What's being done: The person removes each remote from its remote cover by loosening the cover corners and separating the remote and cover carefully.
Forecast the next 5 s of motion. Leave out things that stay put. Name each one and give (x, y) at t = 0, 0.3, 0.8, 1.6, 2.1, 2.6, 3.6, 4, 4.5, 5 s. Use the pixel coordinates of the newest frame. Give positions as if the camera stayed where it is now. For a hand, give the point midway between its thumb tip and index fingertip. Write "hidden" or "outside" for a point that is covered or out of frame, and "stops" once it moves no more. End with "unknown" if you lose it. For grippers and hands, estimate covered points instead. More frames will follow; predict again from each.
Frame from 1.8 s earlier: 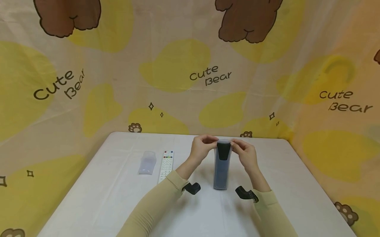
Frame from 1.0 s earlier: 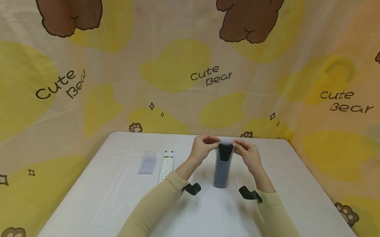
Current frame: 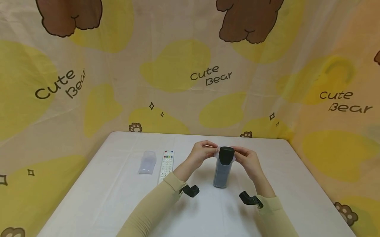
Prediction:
left hand: (215, 149) (215, 152) (214, 155) (214, 161) (214, 162) (214, 163) (213, 169) stops
right hand: (230, 150) (230, 154) (230, 156) (230, 160) (231, 162) (230, 164) (229, 172) stops

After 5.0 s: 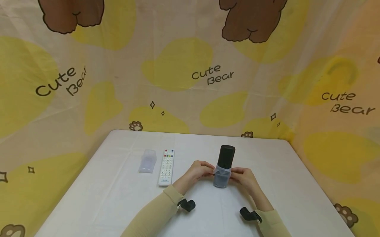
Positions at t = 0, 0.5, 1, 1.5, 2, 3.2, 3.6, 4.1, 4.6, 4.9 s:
black remote control: (224, 166) (225, 167) (224, 167) (224, 167) (224, 169) (224, 166) (226, 167) (228, 162) (228, 159) (229, 157)
translucent silicone remote cover: (222, 177) (222, 178) (222, 179) (222, 179) (222, 179) (222, 178) (222, 178) (219, 173) (217, 170) (217, 168)
left hand: (212, 170) (212, 173) (212, 176) (213, 176) (213, 175) (212, 174) (213, 174) (210, 168) (207, 166) (206, 164)
right hand: (227, 173) (227, 175) (227, 177) (227, 177) (230, 167) (229, 152) (229, 155) (237, 152) (238, 150) (239, 149)

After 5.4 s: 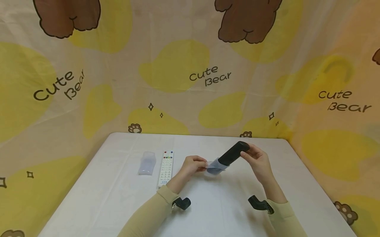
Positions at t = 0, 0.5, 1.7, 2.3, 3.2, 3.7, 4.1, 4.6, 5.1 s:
black remote control: (228, 157) (229, 157) (231, 157) (231, 156) (228, 160) (226, 164) stops
translucent silicone remote cover: (216, 167) (215, 166) (213, 161) (212, 159) (210, 156) (208, 155) stops
left hand: (204, 164) (203, 163) (202, 158) (201, 157) (198, 154) (198, 152) (197, 150) stops
right hand: (239, 149) (240, 151) (244, 155) (243, 154) (240, 157) (236, 166) (236, 171) stops

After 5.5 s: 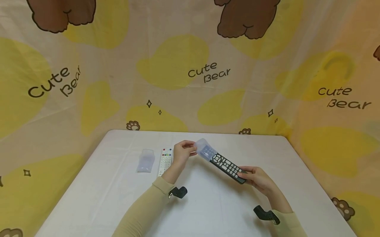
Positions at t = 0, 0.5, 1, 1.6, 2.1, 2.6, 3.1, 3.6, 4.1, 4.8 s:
translucent silicone remote cover: (205, 150) (203, 149) (201, 148) (200, 147) (195, 142) (198, 148) (201, 155) (203, 160) stops
left hand: (194, 146) (192, 145) (190, 144) (189, 143) (184, 139) (187, 143) (191, 148) (195, 152) (197, 150) (195, 153)
right hand: (236, 172) (236, 172) (236, 173) (238, 174) (243, 174) (240, 171) (237, 171) (234, 172) (231, 177) (226, 180)

